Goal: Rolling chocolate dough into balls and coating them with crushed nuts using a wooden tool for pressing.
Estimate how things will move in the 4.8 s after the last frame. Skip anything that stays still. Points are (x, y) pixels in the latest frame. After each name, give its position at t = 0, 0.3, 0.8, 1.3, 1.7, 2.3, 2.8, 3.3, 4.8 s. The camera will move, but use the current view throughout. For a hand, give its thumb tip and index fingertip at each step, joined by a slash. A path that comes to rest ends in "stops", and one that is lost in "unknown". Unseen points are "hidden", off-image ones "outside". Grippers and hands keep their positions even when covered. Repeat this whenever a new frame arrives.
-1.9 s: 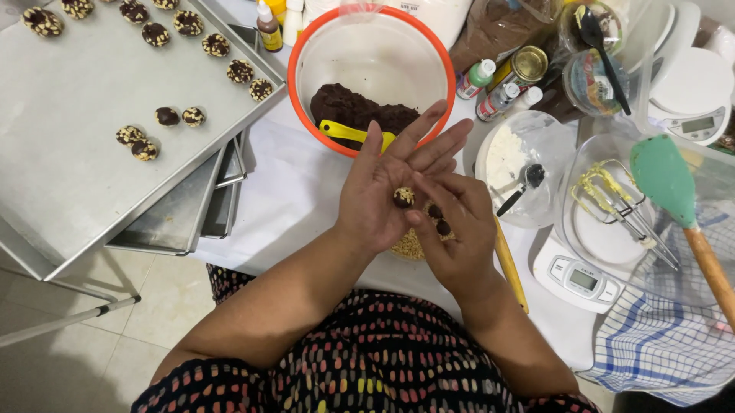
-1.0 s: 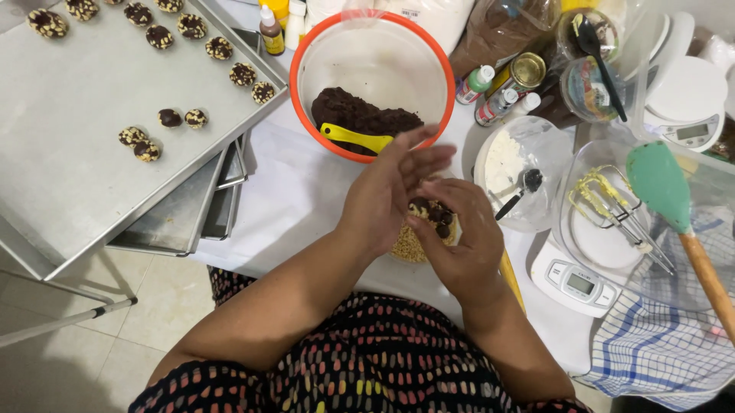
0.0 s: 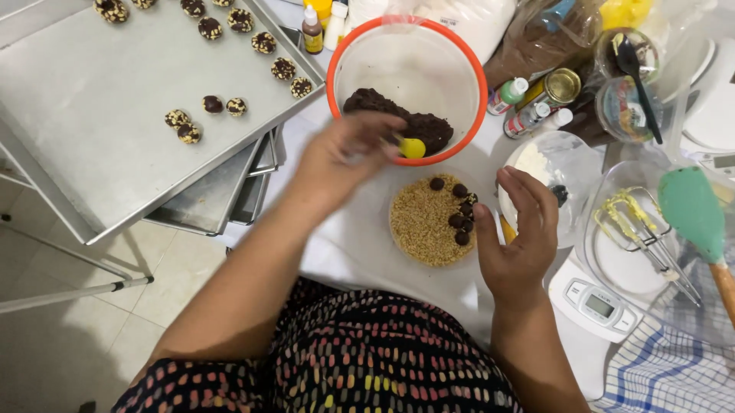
nut-coated chocolate dough ball: (308, 136) (214, 100) (220, 122) (240, 126) stops
nut-coated chocolate dough ball: hidden hidden hidden hidden (453, 194) hidden hidden hidden (428, 204)
left hand: (404, 154)/(402, 123) (223, 106)/(219, 88) (221, 129)/(215, 98) (271, 117)/(263, 96) (381, 157)/(395, 142) (416, 130)/(485, 127) (392, 119)/(462, 106) (420, 130)/(488, 130) (416, 127)/(482, 122)
right hand: (479, 202)/(503, 174) (477, 200)/(489, 176) (455, 195)/(442, 176) (439, 190)/(432, 176) (461, 197)/(452, 175) (411, 246)/(413, 192) (424, 252)/(420, 204) (422, 241)/(424, 188) (433, 214)/(433, 185)

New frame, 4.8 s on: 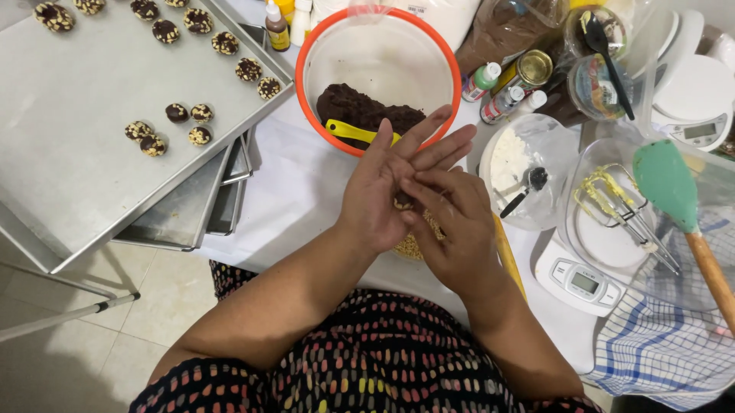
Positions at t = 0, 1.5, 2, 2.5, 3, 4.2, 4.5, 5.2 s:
nut-coated chocolate dough ball: (403, 200) (402, 185) (409, 185) (418, 193) (423, 200) (430, 204) (424, 199) (419, 196)
wooden stick tool: (508, 257) (511, 265) (571, 275) (577, 274) (583, 285) (588, 279) (569, 269) (556, 235)
left hand: (384, 122)/(451, 111) (392, 111)/(451, 105) (399, 103)/(465, 95) (407, 112)/(467, 109) (404, 111)/(488, 107) (417, 116)/(504, 121) (412, 116)/(492, 117) (409, 121)/(475, 119)
right hand: (408, 209)/(406, 180) (517, 286)/(509, 260) (549, 282)/(555, 252) (513, 253)/(523, 226) (514, 258)/(523, 232) (496, 249)/(545, 236) (485, 245)/(520, 223) (486, 224)/(506, 196)

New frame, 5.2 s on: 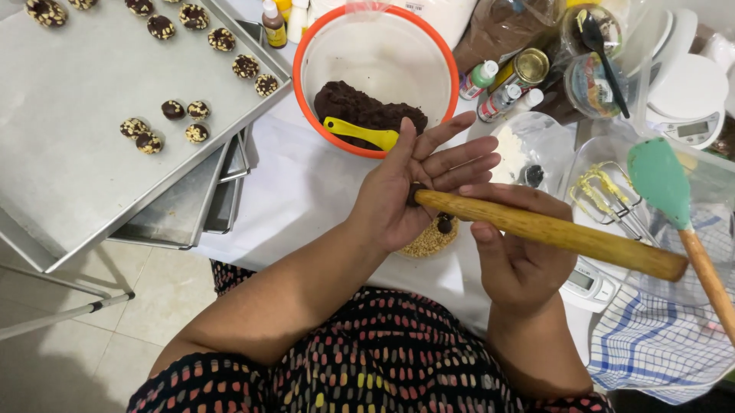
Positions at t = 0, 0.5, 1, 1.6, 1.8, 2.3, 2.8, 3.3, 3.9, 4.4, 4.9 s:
nut-coated chocolate dough ball: (416, 194) (404, 185) (411, 190) (418, 200) (420, 202) (423, 204) (427, 204) (426, 202) (431, 209) stops
wooden stick tool: (551, 232) (620, 195) (584, 245) (577, 262) (578, 264) (579, 265) (576, 237) (582, 230) (577, 251) (590, 243) (578, 233)
left hand: (405, 119)/(471, 117) (386, 109)/(456, 103) (394, 108)/(469, 105) (407, 116)/(484, 118) (408, 118)/(488, 121) (412, 119)/(497, 124) (421, 126)/(491, 131) (419, 120)/(490, 126) (430, 127)/(504, 138) (426, 128)/(496, 133) (427, 129)/(495, 135)
right hand: (482, 222)/(502, 193) (626, 228)/(668, 166) (555, 251)/(520, 208) (503, 249)/(491, 217) (496, 247)/(485, 215) (487, 248)/(485, 215) (498, 234)/(489, 200) (534, 226)/(524, 199) (489, 232)/(485, 211) (540, 238)/(529, 208) (496, 227)/(488, 200)

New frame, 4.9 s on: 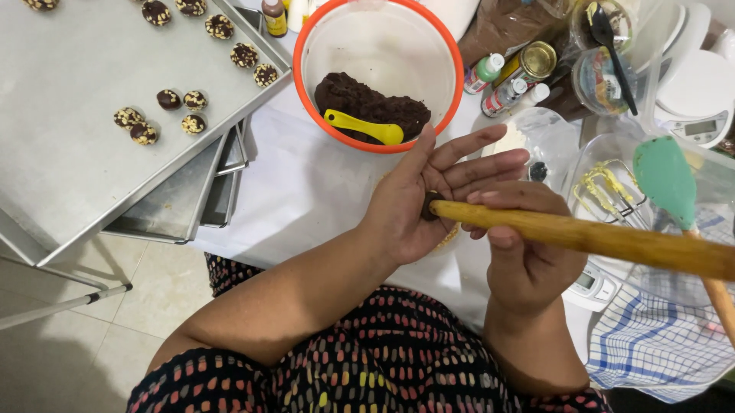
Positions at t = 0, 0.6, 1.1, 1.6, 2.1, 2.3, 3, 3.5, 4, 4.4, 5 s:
nut-coated chocolate dough ball: (431, 205) (416, 184) (426, 192) (424, 214) (451, 189) hidden hidden hidden hidden hidden hidden
wooden stick tool: (586, 236) (603, 184) (461, 182) (489, 223) (501, 164) (434, 187) (392, 212) stops
left hand: (430, 125)/(500, 132) (394, 107)/(468, 102) (401, 111)/(472, 109) (384, 103)/(456, 93) (393, 133)/(421, 120) (333, 124)/(346, 102) (292, 108)/(301, 86) (299, 110)/(305, 87) (300, 111)/(307, 87) (294, 112)/(301, 89) (301, 114)/(307, 92)
right hand: (501, 228)/(492, 199) (527, 187)/(531, 182) (437, 198)/(436, 174) (428, 221)/(441, 212) (453, 190)/(457, 173) (429, 208)/(431, 185) (415, 226)/(412, 217) (412, 228)/(403, 210) stops

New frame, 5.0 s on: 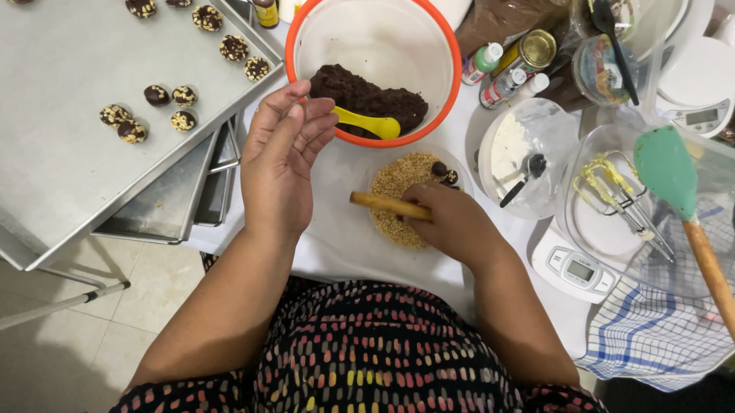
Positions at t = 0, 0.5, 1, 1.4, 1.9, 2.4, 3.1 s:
nut-coated chocolate dough ball: hidden (438, 197) (428, 187) (425, 183) (425, 177) (427, 175) (432, 193)
wooden stick tool: (393, 206) (474, 167) (491, 167) (478, 164) (473, 153) (460, 167) (493, 180)
left hand: (298, 110)/(304, 87) (401, 181)/(410, 164) (424, 189)/(431, 165) (421, 187)/(425, 165) (414, 170)/(426, 159) (415, 176)/(420, 159) (431, 195)/(443, 157)
right hand: (412, 222)/(405, 208) (438, 200)/(439, 178) (448, 192)/(453, 166) (430, 192)/(440, 169) (439, 178)/(441, 159) (417, 190)/(435, 152) (436, 202)/(439, 175)

